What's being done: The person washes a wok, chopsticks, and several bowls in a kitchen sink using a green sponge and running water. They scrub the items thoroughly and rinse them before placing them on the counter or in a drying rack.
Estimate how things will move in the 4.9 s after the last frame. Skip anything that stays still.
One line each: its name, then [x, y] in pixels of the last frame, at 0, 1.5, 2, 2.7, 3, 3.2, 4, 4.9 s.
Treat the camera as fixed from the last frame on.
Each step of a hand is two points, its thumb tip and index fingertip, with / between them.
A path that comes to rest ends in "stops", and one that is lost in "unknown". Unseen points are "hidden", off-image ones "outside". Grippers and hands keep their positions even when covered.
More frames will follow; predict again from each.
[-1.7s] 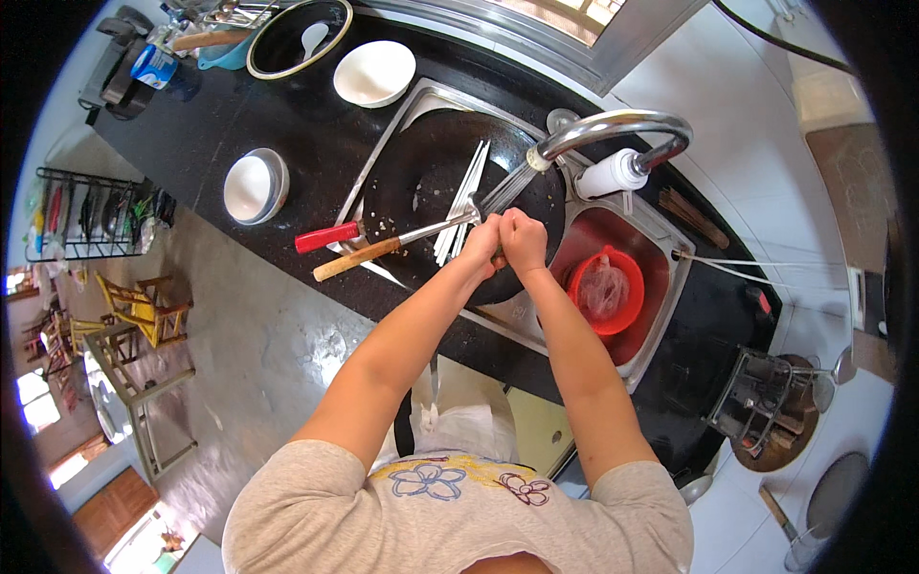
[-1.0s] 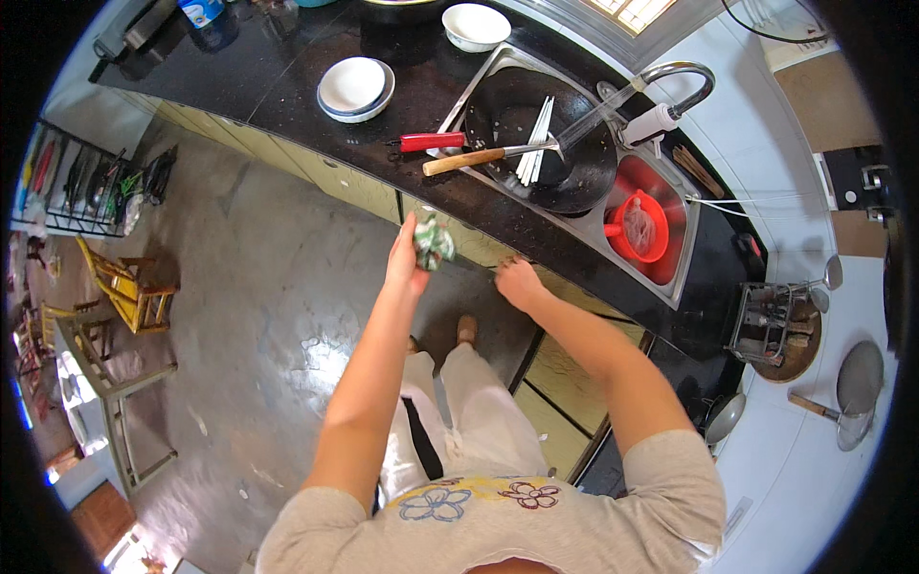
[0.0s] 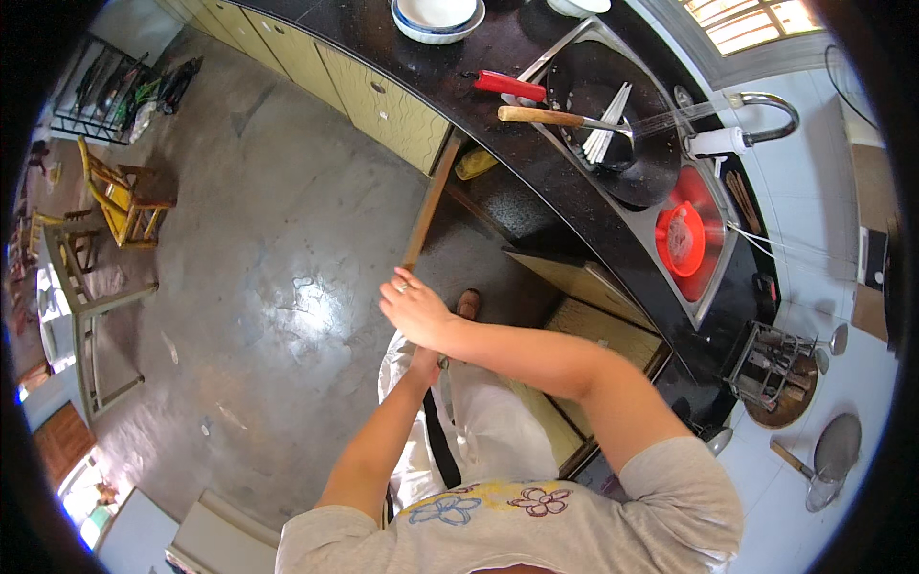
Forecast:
green and white dishcloth: [442, 362] [464, 195] [376, 247] [627, 194] [648, 194] [649, 182] [629, 136] [639, 129]
pale yellow cabinet door: [431, 204] [374, 212] [409, 169] [561, 241] [561, 241] [561, 241] [561, 241] hidden
left hand: [438, 323]/[443, 324] [456, 201]/[452, 192] [375, 247]/[364, 230] [626, 179]/[606, 168] [647, 182]/[640, 154] [619, 148]/[612, 116] [630, 139]/[608, 142] [644, 134]/[620, 124]
right hand: [399, 314]/[396, 304] [483, 178]/[477, 161] [383, 209]/[388, 184] [652, 184]/[632, 164] [660, 180]/[648, 168] [659, 169]/[653, 161] [630, 118]/[632, 115] [640, 117]/[645, 116]

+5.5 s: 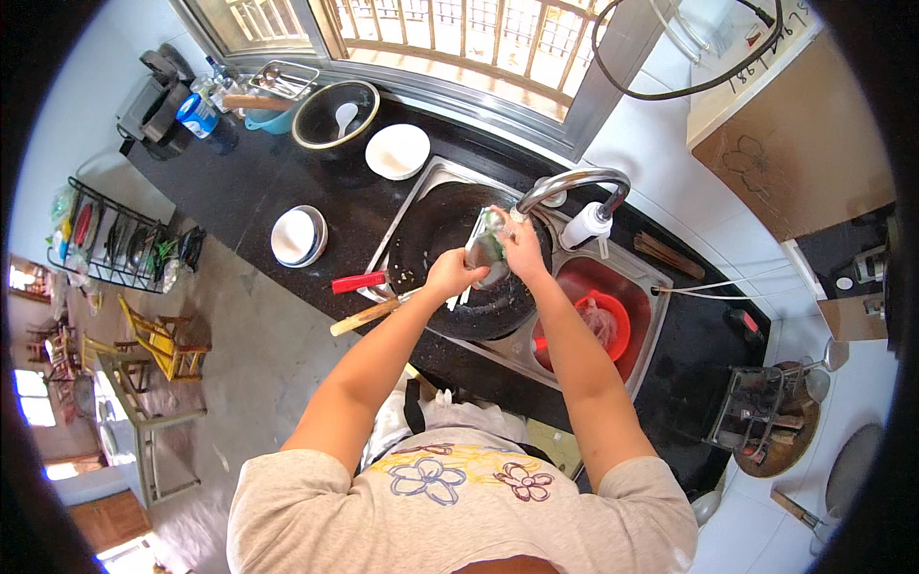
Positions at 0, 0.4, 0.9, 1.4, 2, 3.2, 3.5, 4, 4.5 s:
green and white dishcloth: [491, 241] [488, 246] [521, 252] [485, 229] [482, 231] [495, 233] [507, 218] [507, 242] [502, 250]
metal spatula with wooden handle: [414, 294] [408, 288] [424, 285] [413, 289] [413, 288] [422, 284] [425, 282] [424, 275] [420, 275]
left hand: [486, 273]/[477, 268] [484, 272]/[474, 263] [492, 275]/[478, 270] [481, 260]/[476, 260] [488, 262]/[479, 256] [498, 263]/[488, 257] [496, 259]/[489, 254] [480, 264]/[482, 257] [477, 262]/[480, 255]
right hand: [500, 237]/[496, 212] [484, 239]/[488, 224] [512, 220]/[508, 230] [474, 243]/[480, 229] [483, 237]/[491, 241] [485, 227]/[498, 225] [500, 210]/[498, 219] [500, 226]/[498, 234] [499, 241]/[496, 238]

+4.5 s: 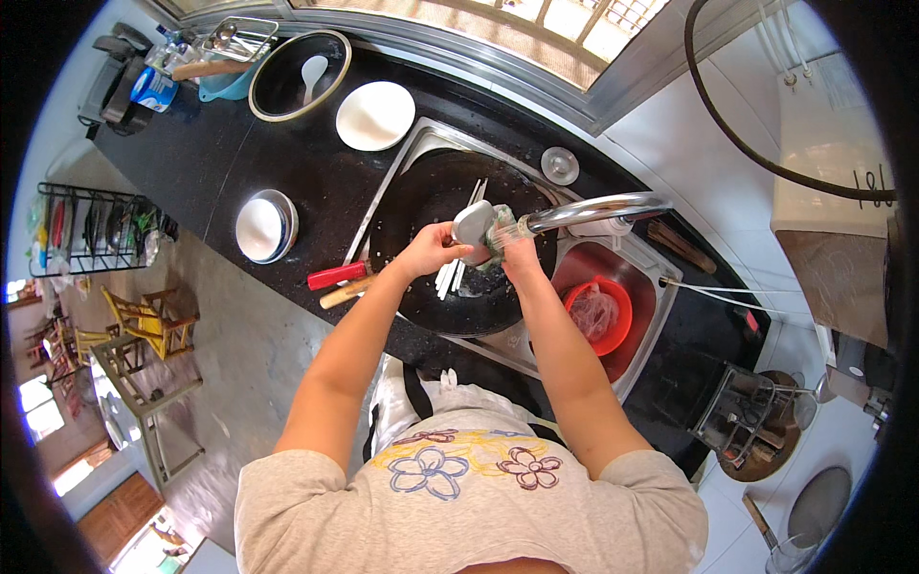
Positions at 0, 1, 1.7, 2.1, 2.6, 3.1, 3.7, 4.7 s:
green and white dishcloth: [498, 232] [512, 230] [508, 220] [503, 227] [476, 238] [485, 214] [529, 242] [485, 200]
metal spatula with wooden handle: [405, 268] [426, 269] [424, 270] [423, 271] [427, 267] [431, 276] [445, 259] [447, 309]
left hand: [469, 251]/[473, 240] [465, 262]/[462, 264] [468, 250]/[456, 249] [457, 254]/[446, 254] [462, 246]/[458, 243] [469, 261]/[459, 259] [449, 267]/[438, 260] [459, 276]/[457, 303]
right hand: [495, 223]/[492, 217] [517, 210]/[506, 213] [505, 226]/[505, 218] [503, 238]/[498, 223] [486, 249]/[478, 234] [482, 220]/[494, 206] [524, 211]/[523, 217] [475, 210]/[504, 199]

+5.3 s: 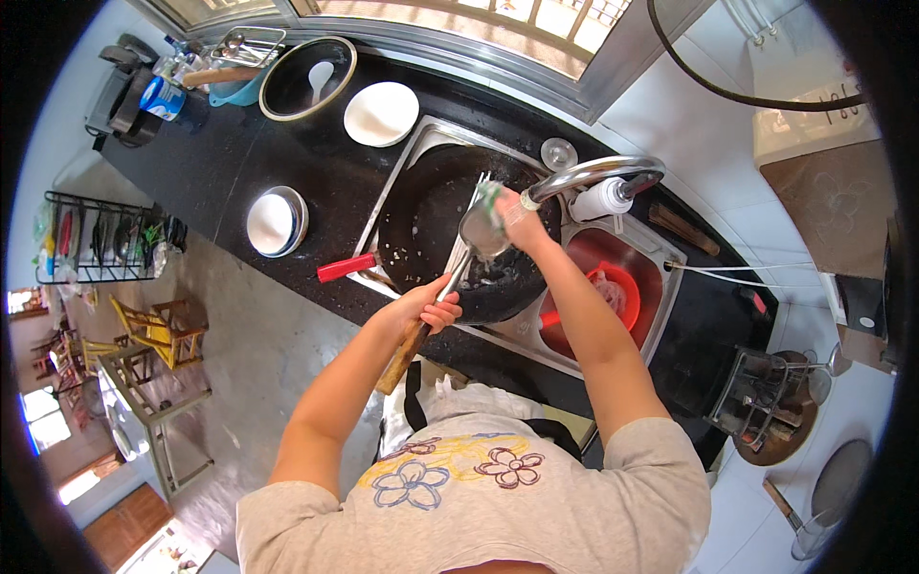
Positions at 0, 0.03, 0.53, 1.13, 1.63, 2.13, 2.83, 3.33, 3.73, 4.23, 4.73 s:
green and white dishcloth: [494, 201] [484, 206] [485, 197] [506, 203] [510, 197] [512, 187] [520, 207] [527, 221] [494, 192] [498, 203] [510, 207]
metal spatula with wooden handle: [441, 297] [443, 296] [454, 300] [466, 278] [467, 277] [434, 268] [442, 276] [432, 262] [433, 267] [434, 271] [435, 277]
left hand: [450, 273]/[446, 298] [452, 271]/[447, 296] [465, 273]/[458, 299] [469, 248]/[473, 275] [469, 244]/[475, 268] [444, 268]/[427, 276] [457, 280]/[440, 278] [498, 230]/[492, 237] [496, 234]/[488, 237] [502, 238]/[493, 239] [496, 255]/[488, 252]
right hand: [494, 200]/[483, 194] [489, 209]/[482, 193] [490, 202]/[498, 194] [498, 201]/[503, 202] [505, 192]/[509, 204] [516, 182]/[507, 189] [514, 206]/[521, 218] [531, 201]/[527, 200] [499, 204]/[500, 187] [506, 211]/[514, 184] [515, 183]/[510, 193]

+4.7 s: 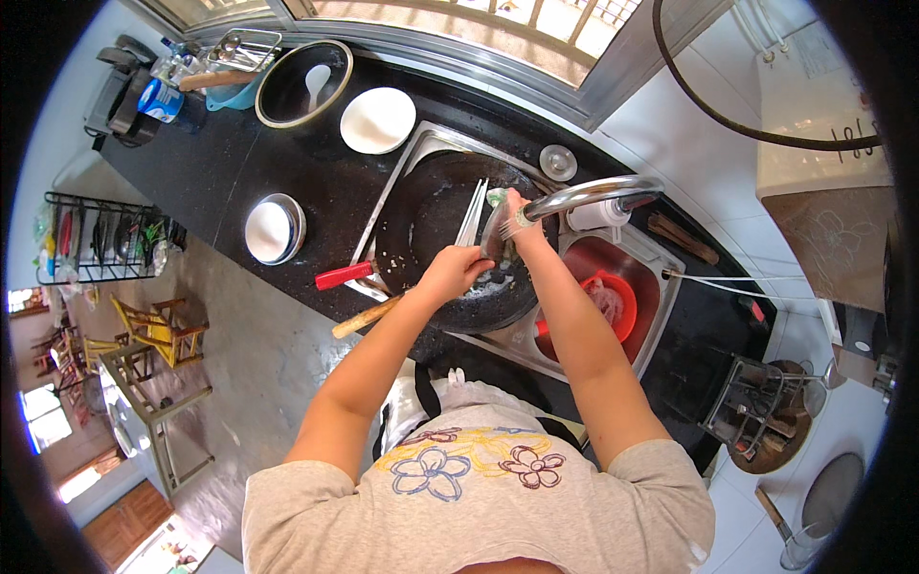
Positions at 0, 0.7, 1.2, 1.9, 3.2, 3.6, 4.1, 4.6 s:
green and white dishcloth: [501, 215] [485, 208] [478, 210] [561, 244] [593, 273] [562, 257] [529, 230] [490, 199]
metal spatula with wooden handle: [427, 287] [426, 293] [441, 268] [478, 237] [494, 237] [469, 231] [450, 269] [451, 296]
left hand: [487, 266]/[479, 262] [490, 265]/[473, 270] [487, 242]/[485, 247] [528, 221]/[522, 235] [447, 244]/[450, 238] [461, 243]/[459, 228] [451, 258]/[453, 282] [455, 279]/[456, 304]
right hand: [506, 191]/[501, 201] [491, 215]/[483, 199] [492, 216]/[489, 198] [561, 201]/[559, 200] [614, 230]/[608, 228] [586, 216]/[573, 217] [538, 224]/[543, 213] [490, 210]/[502, 194]

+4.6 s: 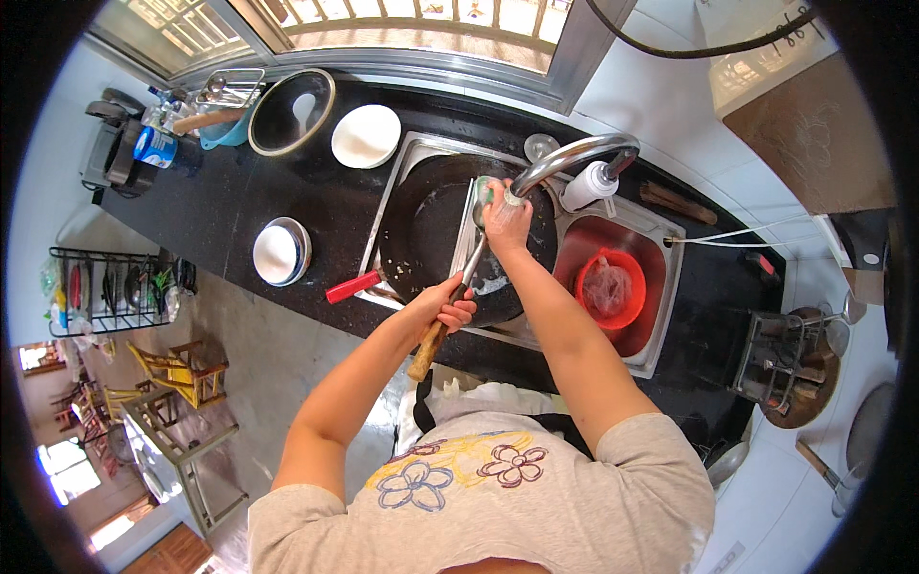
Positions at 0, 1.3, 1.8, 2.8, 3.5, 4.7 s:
green and white dishcloth: [485, 194] [508, 203] [474, 228] [512, 237] hidden hidden
metal spatula with wooden handle: [459, 288] [456, 269] [456, 271] [437, 273] [491, 233] [600, 291]
left hand: [461, 272]/[465, 296] [462, 283]/[458, 271] [459, 280]/[452, 266] [416, 301]/[414, 280] [492, 241]/[495, 236] [480, 231]/[480, 226]
right hand: [486, 205]/[496, 187] [515, 196]/[520, 194] [461, 231]/[467, 227] [492, 191]/[501, 196] [514, 223]/[502, 231] [602, 335]/[609, 339]

